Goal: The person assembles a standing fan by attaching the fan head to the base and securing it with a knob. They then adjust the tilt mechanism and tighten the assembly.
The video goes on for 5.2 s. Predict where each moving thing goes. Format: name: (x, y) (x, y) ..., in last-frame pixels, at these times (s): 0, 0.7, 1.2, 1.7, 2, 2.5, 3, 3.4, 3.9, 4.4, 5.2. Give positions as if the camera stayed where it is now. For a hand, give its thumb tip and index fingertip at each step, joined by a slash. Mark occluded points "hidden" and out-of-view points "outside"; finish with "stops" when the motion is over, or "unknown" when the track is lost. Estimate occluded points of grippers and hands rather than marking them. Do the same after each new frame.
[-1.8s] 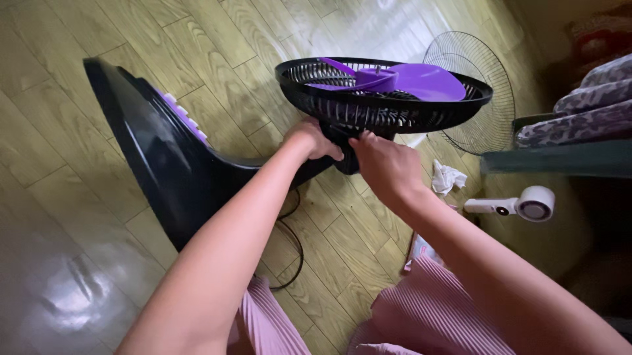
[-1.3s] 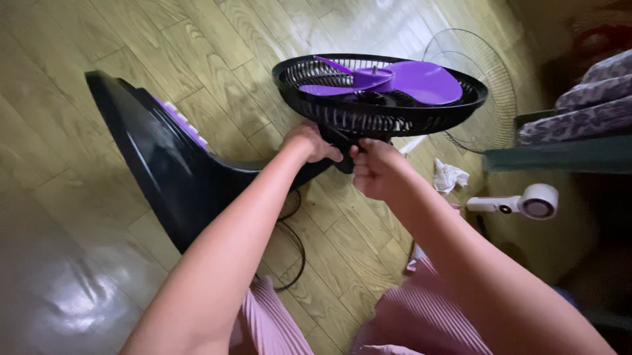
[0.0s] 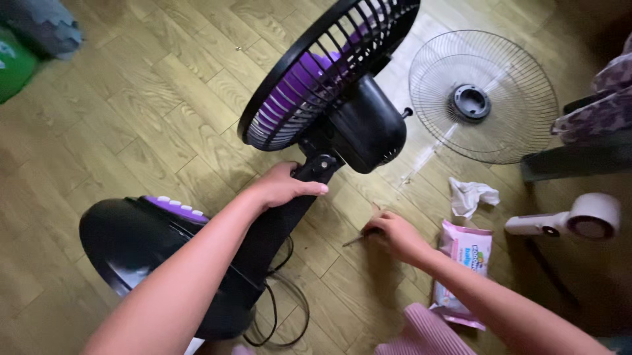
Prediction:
black fan with purple blades: (341, 133) (356, 126) (360, 126) (363, 128) (361, 128) (360, 132) (355, 129) (359, 129) (364, 128) (362, 128) (354, 130)
small black-handled screwdriver: (361, 237) (372, 228) stops
left hand: (325, 190)/(311, 182) (340, 186)/(324, 173) (342, 190)/(334, 175) (339, 187)/(343, 170) (337, 186)/(342, 167) (337, 186)/(334, 160) (336, 188)/(342, 167) (337, 187)/(344, 162) (334, 185)/(340, 166) (333, 183)/(333, 167) (322, 184)/(328, 161)
right hand: (373, 235)/(365, 224) (342, 152)/(355, 170) (343, 157)/(360, 163) (345, 179)/(342, 155) (349, 179)/(340, 156) (337, 157)/(353, 178) (340, 171)/(346, 160) (340, 176)/(342, 159) (347, 181)/(335, 166) (348, 178)/(360, 177) (321, 160)/(331, 151)

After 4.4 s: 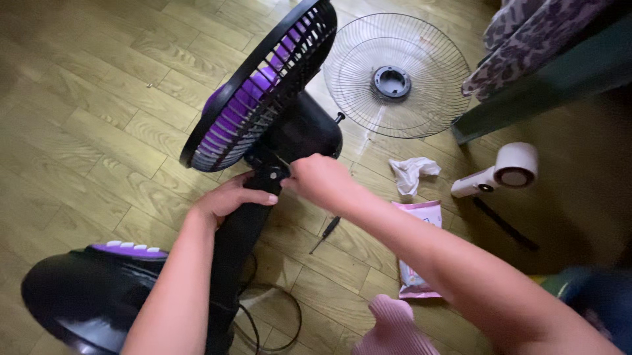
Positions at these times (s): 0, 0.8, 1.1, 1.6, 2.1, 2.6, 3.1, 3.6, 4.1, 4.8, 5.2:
black fan with purple blades: (288, 136) (280, 141) (280, 129) (209, 90) (112, 29) (26, 56) outside outside outside outside outside
left hand: (272, 200)/(273, 181) (260, 204)/(265, 176) (255, 205)/(263, 184) (172, 148)/(207, 162) (91, 131)/(150, 134) (115, 141)/(153, 124) (30, 233)/(107, 205) outside/(28, 198) (28, 327)/(22, 317) outside (10, 306)/outside
right hand: (288, 190)/(301, 184) (250, 181)/(260, 169) (257, 186)/(271, 173) (272, 139)/(276, 125) outside/(188, 7) (22, 163)/outside outside/(10, 205) (94, 251)/(99, 212) (26, 312)/(7, 254) outside (100, 227)/(86, 222)

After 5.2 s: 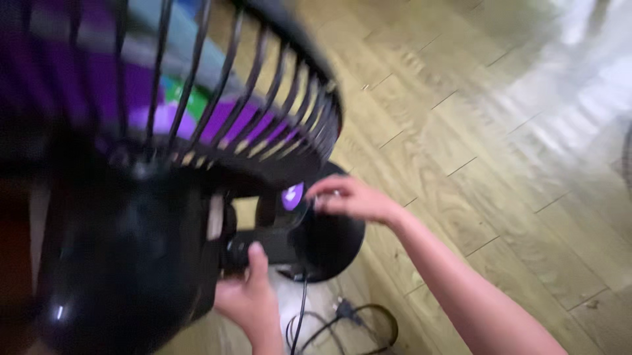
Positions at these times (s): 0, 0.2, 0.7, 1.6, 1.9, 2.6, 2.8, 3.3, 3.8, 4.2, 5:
black fan with purple blades: (143, 247) (146, 233) (173, 235) (199, 265) (198, 278) (199, 272) (196, 269) (199, 269) (192, 273) (192, 260) (187, 251)
small silver screw: (366, 88) (366, 88) (366, 88) (330, 270) (343, 308) (321, 305) (322, 304) (320, 308) (318, 312) (327, 302) (343, 284)
left hand: (255, 248)/(232, 245) (254, 248)/(226, 246) (259, 251)/(239, 249) (310, 261)/(307, 254) (326, 282)/(317, 271) (330, 298)/(309, 276) (328, 295)/(313, 276) (328, 299)/(314, 278) (324, 294)/(309, 271) (302, 325)/(294, 306) (286, 330)/(269, 314)
right hand: (321, 207)/(312, 196) (363, 128)/(364, 120) (364, 107)/(367, 91) (343, 255)/(336, 250) (344, 284)/(340, 274) (326, 284)/(323, 278) (325, 283)/(324, 278) (332, 300)/(321, 286) (317, 289)/(316, 279) (328, 293)/(322, 276) (332, 273)/(326, 269)

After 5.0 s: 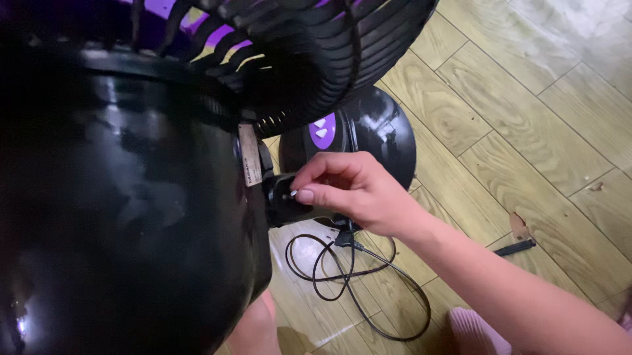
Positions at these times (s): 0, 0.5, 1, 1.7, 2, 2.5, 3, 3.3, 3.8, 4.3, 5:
black fan with purple blades: (148, 192) (152, 205) (151, 207) (154, 209) (152, 207) (153, 204) (147, 204) (149, 204) (146, 202) (140, 198) (161, 208)
small silver screw: (293, 193) (290, 203) (291, 210) (287, 203) (288, 205) (289, 202) (289, 193) (287, 192) (280, 197) (274, 194) hidden
left hand: (272, 262)/(253, 248) (277, 234)/(259, 224) (271, 235)/(256, 226) (268, 234)/(257, 226) (268, 235)/(259, 226) (268, 238)/(260, 229) (265, 236)/(261, 228) (266, 238)/(263, 230) (268, 239)/(267, 230) (270, 242)/(272, 234) (304, 236)/(262, 217)
right hand: (304, 194)/(299, 192) (301, 201)/(297, 199) (302, 217)/(299, 202) (295, 215)/(294, 201) (305, 208)/(295, 197) (303, 207)/(297, 193) (300, 191)/(295, 194) (299, 191)/(296, 189) (292, 196)/(290, 189) (290, 203)/(283, 191) (285, 221)/(278, 205)

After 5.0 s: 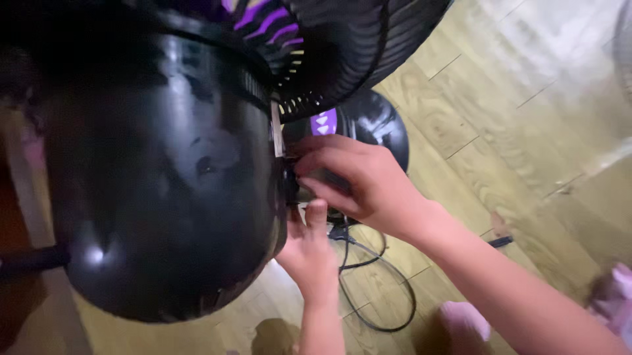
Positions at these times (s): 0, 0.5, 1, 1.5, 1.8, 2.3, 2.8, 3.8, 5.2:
black fan with purple blades: (183, 168) (268, 76) outside outside outside (311, 7) (320, 10) (335, 7) (341, 9)
left hand: (320, 206)/(277, 187) (337, 160)/(326, 144) (340, 107)/(339, 65) (335, 107)/(322, 72) (330, 109)/(325, 86) (335, 111)/(325, 83) (343, 117)/(337, 92) (307, 88)/(315, 67) (298, 80)/(305, 61)
right hand: (309, 186)/(304, 170) (333, 145)/(328, 124) (337, 91)/(349, 82) (337, 97)/(349, 88) (343, 96)/(347, 90) (359, 101)/(356, 77) (363, 113)/(368, 105) (348, 114)/(353, 108) (347, 112)/(352, 103)

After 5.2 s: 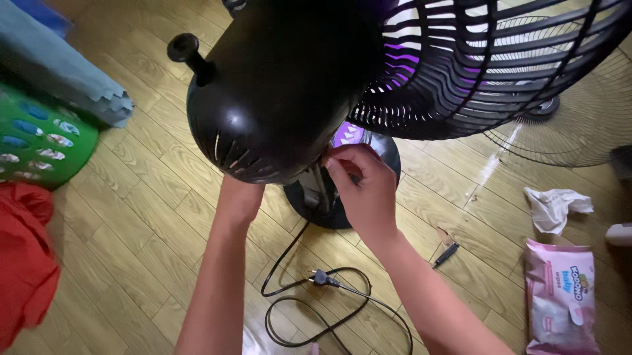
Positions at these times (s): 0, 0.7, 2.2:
left hand: (271, 154)/(274, 138) (275, 147)/(279, 136) (275, 164)/(283, 156)

